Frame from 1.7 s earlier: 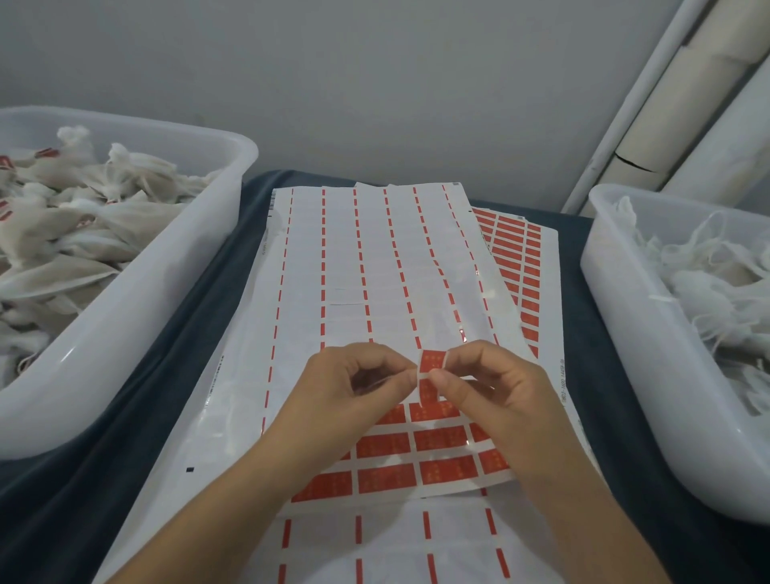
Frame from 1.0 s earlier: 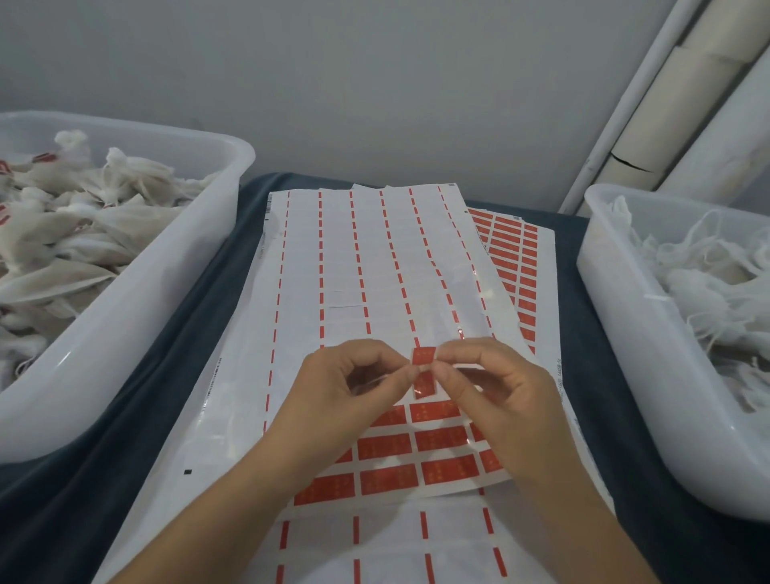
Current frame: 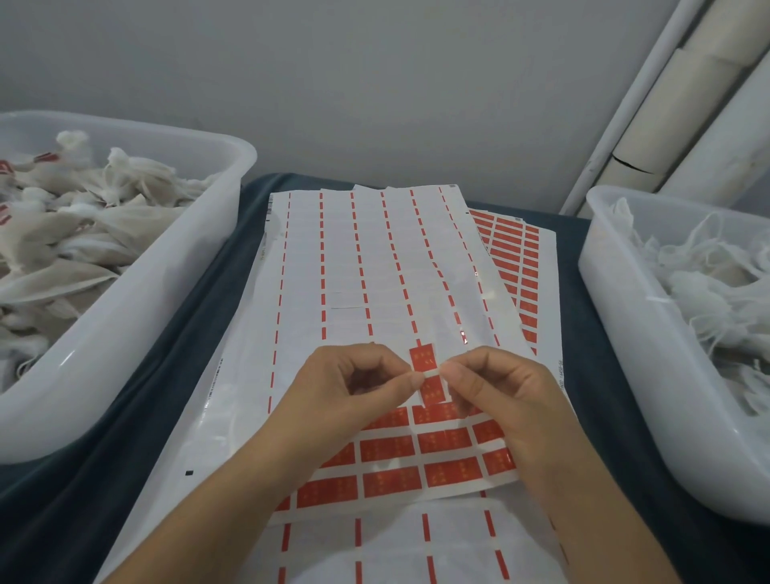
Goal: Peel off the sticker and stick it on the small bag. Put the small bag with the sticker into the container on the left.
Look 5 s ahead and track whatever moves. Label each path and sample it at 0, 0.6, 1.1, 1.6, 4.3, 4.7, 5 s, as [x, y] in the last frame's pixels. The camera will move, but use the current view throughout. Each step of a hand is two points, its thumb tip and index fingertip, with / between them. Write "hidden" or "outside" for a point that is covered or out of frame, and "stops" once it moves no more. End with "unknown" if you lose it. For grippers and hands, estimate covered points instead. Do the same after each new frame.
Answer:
small white drawstring bag: hidden hidden hidden hidden [723, 372] [662, 374] [607, 376]
left hand: [427, 375]/[431, 398] [446, 386]/[438, 348] [445, 382]/[449, 373] [418, 365]/[431, 355] unknown
right hand: [457, 369]/[444, 375] [455, 367]/[441, 375] [483, 347]/[475, 329] [442, 369]/[431, 354] unknown

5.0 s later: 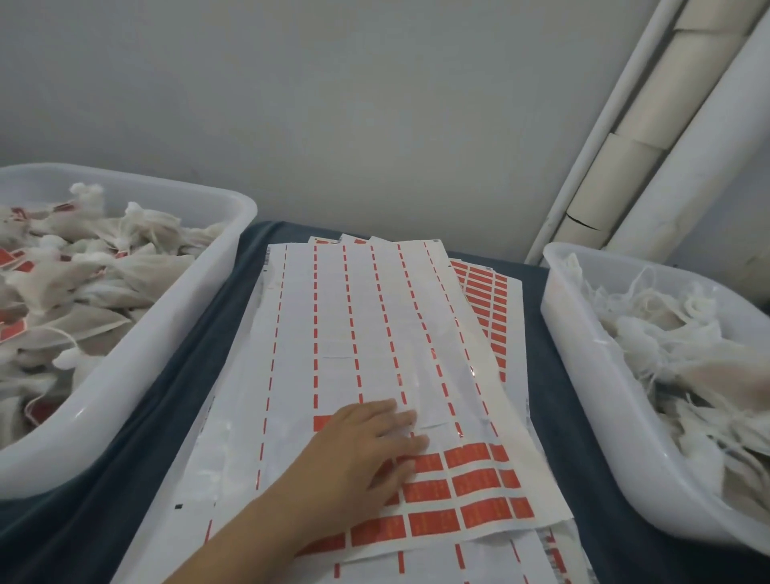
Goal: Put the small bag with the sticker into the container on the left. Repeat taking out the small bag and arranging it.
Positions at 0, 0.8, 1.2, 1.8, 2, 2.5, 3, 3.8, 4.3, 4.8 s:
small white drawstring bag: [567, 409] [384, 416] [381, 426] [398, 419] [399, 406] [352, 388] [398, 440] [409, 439] [422, 432] [424, 427]

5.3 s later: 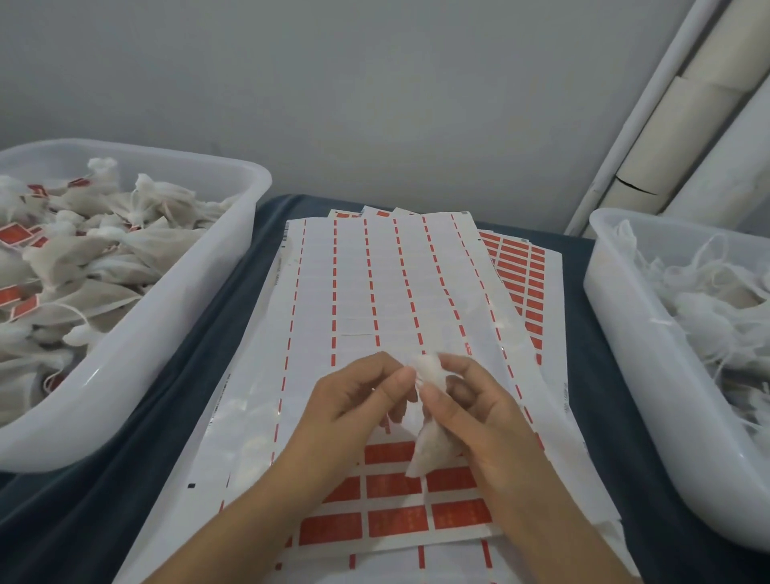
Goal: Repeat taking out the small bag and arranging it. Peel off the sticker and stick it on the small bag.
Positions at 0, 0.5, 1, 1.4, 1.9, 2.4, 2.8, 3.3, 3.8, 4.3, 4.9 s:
white sheet of red stickers: [389, 355] [389, 355] [391, 353] [385, 350] [385, 349] [386, 346] [405, 342] [398, 346] [392, 356] [399, 341] [434, 351]
small white drawstring bag: [433, 421] [394, 395] [288, 401] [279, 400] [283, 401] [284, 400] [294, 395] [289, 404] [295, 417] [302, 413] hidden
red sticker: [372, 402] [372, 402] [372, 402] [372, 402] [372, 402] [372, 402] [372, 402] [372, 402] [412, 415] [398, 412] [374, 342]
left hand: [408, 372]/[416, 403] [308, 299]/[338, 321] [420, 433]/[393, 360] [414, 439]/[389, 356] [418, 431]/[393, 350] [418, 426]/[391, 344] [423, 408]/[411, 353] [420, 403]/[406, 350] [430, 411]/[426, 388] [432, 411]/[429, 379] [379, 340]/[371, 338]
right hand: [425, 393]/[413, 362] [446, 376]/[441, 336] [499, 374]/[528, 336] [421, 408]/[490, 330] [445, 392]/[501, 329] [415, 401]/[483, 324] [467, 365]/[510, 327] [444, 379]/[482, 328] [425, 398]/[475, 335] [429, 386]/[473, 325] [440, 375]/[516, 314]

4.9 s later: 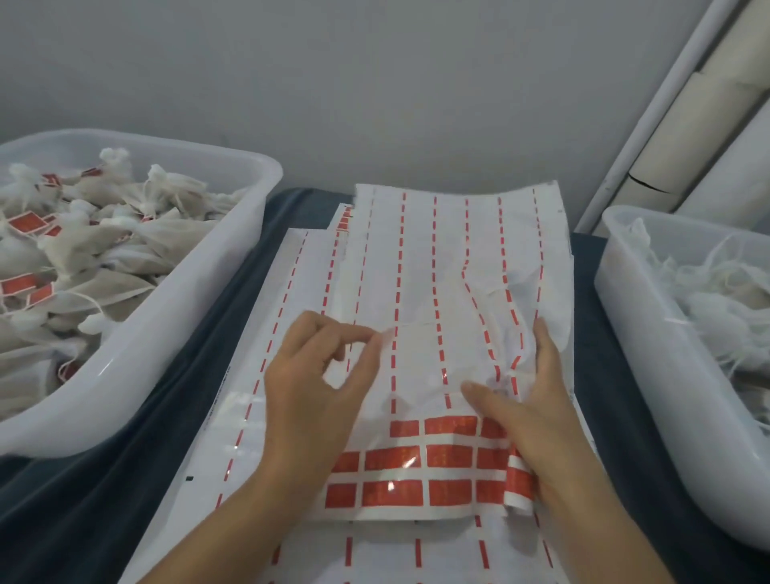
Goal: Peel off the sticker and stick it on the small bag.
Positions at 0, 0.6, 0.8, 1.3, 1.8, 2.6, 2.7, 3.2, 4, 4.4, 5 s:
white sheet of red stickers: [443, 347] [424, 353] stops
red sticker: [385, 337] [439, 389] [491, 353] [465, 313] [497, 308] [444, 391] [445, 393] [439, 395] [437, 381] [446, 376] [435, 383]
left hand: [391, 335]/[383, 332] [456, 408]/[446, 387] [463, 416]/[447, 385] [467, 412]/[454, 389] [434, 378]/[440, 385] [433, 382]/[441, 399] [427, 378]/[440, 398] [440, 394]/[438, 411] [437, 384]/[436, 403] [447, 390]/[451, 398] [456, 397]/[443, 361]
right hand: [450, 371]/[527, 311] [449, 393]/[443, 434] [491, 355]/[474, 356] [452, 395]/[459, 327] [469, 359]/[490, 319] [450, 399]/[445, 391] [453, 401]/[445, 392] [447, 406]/[439, 397] [461, 375]/[447, 373] [459, 378]/[465, 352] [448, 391]/[466, 348]

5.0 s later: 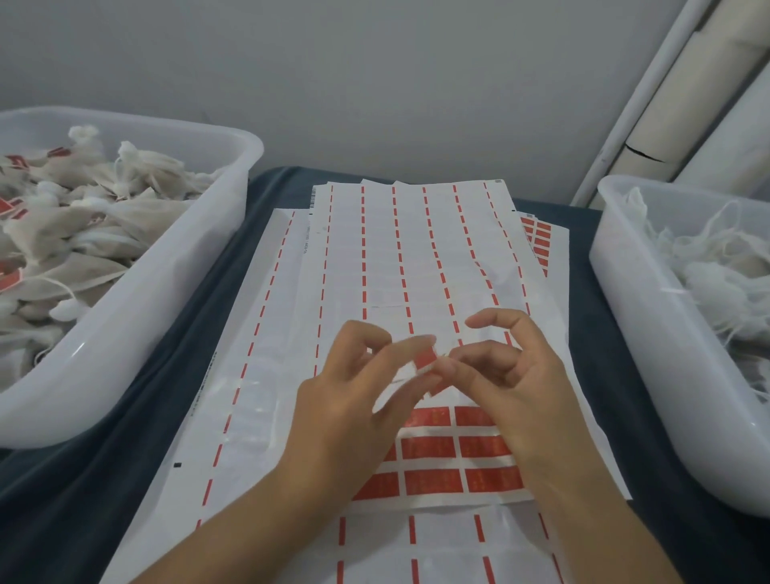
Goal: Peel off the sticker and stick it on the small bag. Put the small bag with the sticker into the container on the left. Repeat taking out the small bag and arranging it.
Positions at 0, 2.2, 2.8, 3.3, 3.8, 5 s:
red sticker: [426, 360] hidden [11, 282] stops
small white drawstring bag: hidden hidden hidden [458, 368] [400, 335] [403, 359]

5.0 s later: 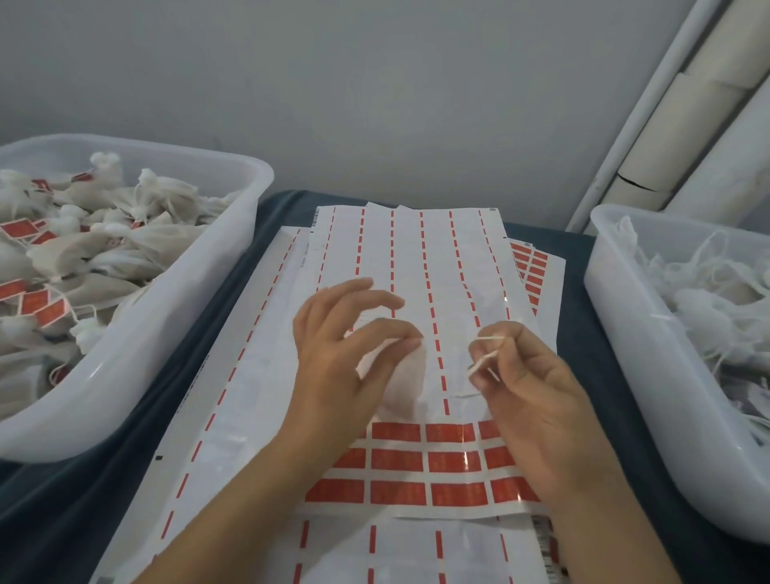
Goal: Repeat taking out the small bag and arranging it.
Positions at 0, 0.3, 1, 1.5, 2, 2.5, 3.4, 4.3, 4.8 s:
small white drawstring bag: [403, 379] [407, 379] [412, 410] [429, 415] [433, 411] [453, 411] [442, 397] [448, 397] [460, 399]
left hand: [417, 335]/[411, 334] [414, 324]/[435, 394] [449, 411]/[422, 442] [442, 402]/[434, 430] [446, 380]/[433, 422] [428, 376]/[409, 368] [430, 361]/[434, 388] [432, 362]/[449, 400] [384, 324]/[409, 363]
right hand: [493, 341]/[469, 346] [481, 352]/[461, 366] [424, 371]/[423, 376] [421, 381]/[445, 329] [422, 376]/[399, 376] [433, 391]/[429, 385] [442, 361]/[418, 364] [450, 357]/[424, 342] [461, 359]/[438, 346]

